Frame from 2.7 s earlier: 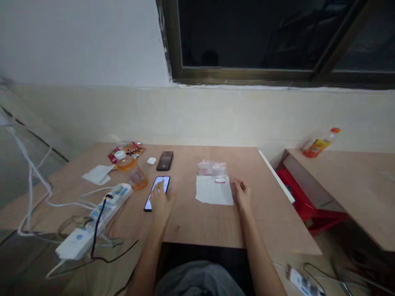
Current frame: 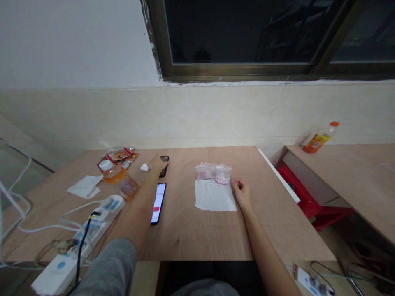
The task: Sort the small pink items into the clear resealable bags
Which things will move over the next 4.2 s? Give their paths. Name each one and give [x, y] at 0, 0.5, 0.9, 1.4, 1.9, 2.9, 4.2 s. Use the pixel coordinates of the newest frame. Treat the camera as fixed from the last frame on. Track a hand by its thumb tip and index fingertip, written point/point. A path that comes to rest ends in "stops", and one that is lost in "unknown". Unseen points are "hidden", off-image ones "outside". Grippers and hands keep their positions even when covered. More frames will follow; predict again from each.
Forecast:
clear resealable bag with pink items: [203, 173] [203, 173] [207, 171] [203, 171] [205, 192] [209, 199] [209, 200]
left hand: [169, 162]/[158, 157] [177, 159]/[172, 154] [209, 178]/[207, 170] [198, 164]/[198, 167] [198, 188]/[195, 188] [211, 198]/[211, 201] [212, 204]/[209, 191]
right hand: [233, 181]/[232, 183] [232, 181]/[231, 183] [232, 181]/[231, 183] [230, 180]/[227, 179] [217, 197]/[216, 201] [214, 200]/[214, 205] [215, 195]/[216, 201]

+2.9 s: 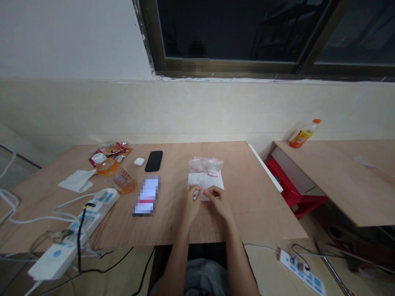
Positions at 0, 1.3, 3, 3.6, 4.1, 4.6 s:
clear resealable bag with pink items: [200, 190] [200, 191] [199, 194] [178, 183] [179, 186] [181, 187]
left hand: [202, 189]/[203, 192] [203, 195]/[201, 183] [199, 191]/[198, 182] [181, 190]/[174, 184] [185, 197]/[183, 192] [190, 194]/[188, 189]
right hand: [205, 191]/[206, 196] [206, 187]/[208, 192] [207, 185]/[207, 193] [204, 174]/[205, 183] [201, 179]/[203, 182] [201, 179]/[203, 180]

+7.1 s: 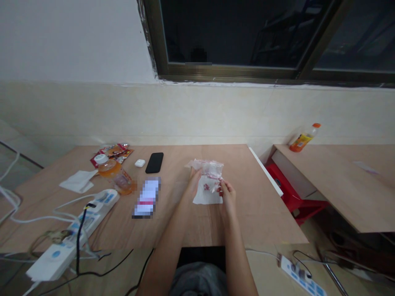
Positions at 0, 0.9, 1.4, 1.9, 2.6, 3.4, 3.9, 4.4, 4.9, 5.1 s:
clear resealable bag with pink items: [210, 183] [210, 191] [203, 192] [201, 191] [199, 193] stops
left hand: [203, 169]/[200, 163] [206, 191]/[206, 187] [193, 188]/[189, 184] [197, 193]/[186, 179] [201, 193]/[200, 191] [203, 195]/[206, 197] stops
right hand: [221, 181]/[218, 184] [215, 186]/[212, 183] [212, 190]/[207, 191] [206, 193]/[207, 199] [204, 195]/[205, 200] [201, 199]/[203, 201] [202, 198]/[203, 200] [201, 199]/[204, 202] [203, 197]/[202, 197] [205, 196]/[204, 198]

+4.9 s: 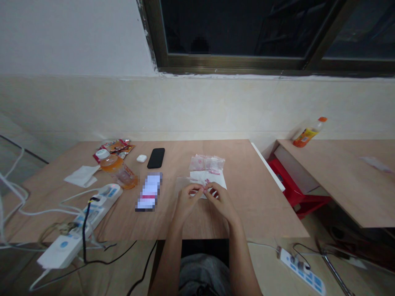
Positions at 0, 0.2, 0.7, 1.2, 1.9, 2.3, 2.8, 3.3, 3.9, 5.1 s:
clear resealable bag with pink items: [203, 189] [203, 189] [205, 188] [203, 188] [205, 188] [206, 187] [205, 186] [209, 183] [211, 180] [202, 189]
left hand: [203, 189]/[204, 190] [204, 190]/[205, 191] [206, 192]/[207, 195] [203, 190]/[204, 192] [192, 181]/[198, 180] [193, 180]/[200, 180] [192, 180]/[195, 178] [201, 186]/[201, 178] [205, 190]/[203, 178] [197, 189]/[197, 180]
right hand: [205, 191]/[204, 191] [207, 190]/[206, 193] [215, 184]/[214, 186] [208, 190]/[201, 189] [217, 181]/[209, 182] [216, 181]/[209, 182] [215, 182]/[213, 185] [216, 183]/[216, 187] [216, 183]/[217, 190] [213, 182]/[214, 192]

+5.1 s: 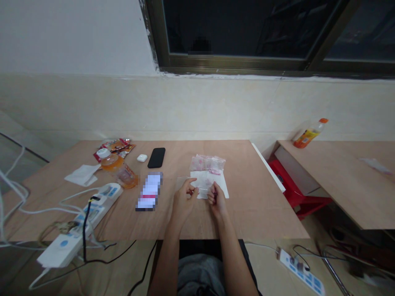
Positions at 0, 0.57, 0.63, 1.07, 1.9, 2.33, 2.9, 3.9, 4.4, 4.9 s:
clear resealable bag with pink items: [202, 189] [204, 188] [203, 188] [203, 189] [190, 180] [181, 181] [183, 186] stops
left hand: [198, 189]/[197, 180] [201, 190]/[200, 182] [200, 191]/[200, 182] [200, 193]/[201, 183] [190, 189]/[182, 174] [184, 187]/[175, 177] [181, 191]/[177, 186] [189, 187]/[189, 179] [203, 177]/[202, 173] [194, 163]/[194, 157]
right hand: [213, 182]/[214, 192] [211, 183]/[214, 194] [211, 183]/[214, 194] [213, 182]/[216, 192] [213, 177]/[215, 189] [207, 173]/[208, 179] [203, 177]/[207, 178] [205, 176]/[207, 175] [205, 177]/[207, 175] [208, 171]/[208, 173]

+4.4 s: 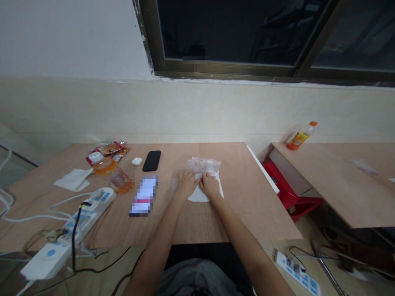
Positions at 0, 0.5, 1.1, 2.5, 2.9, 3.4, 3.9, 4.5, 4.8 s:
clear resealable bag with pink items: [195, 168] [192, 167] [193, 183] [198, 190] [197, 190] [194, 189] [196, 192] stops
left hand: [198, 179]/[198, 175] [189, 166]/[190, 160] [186, 185]/[181, 177] [198, 191]/[199, 193] [198, 190]/[198, 191] [197, 190]/[196, 186] [198, 196]/[201, 186] stops
right hand: [201, 179]/[203, 178] [203, 174]/[204, 176] [203, 189]/[202, 192] [201, 192]/[199, 195] [207, 187]/[207, 189] [206, 186]/[204, 188] [204, 185]/[202, 190] [206, 185]/[206, 192] [206, 184]/[206, 192]

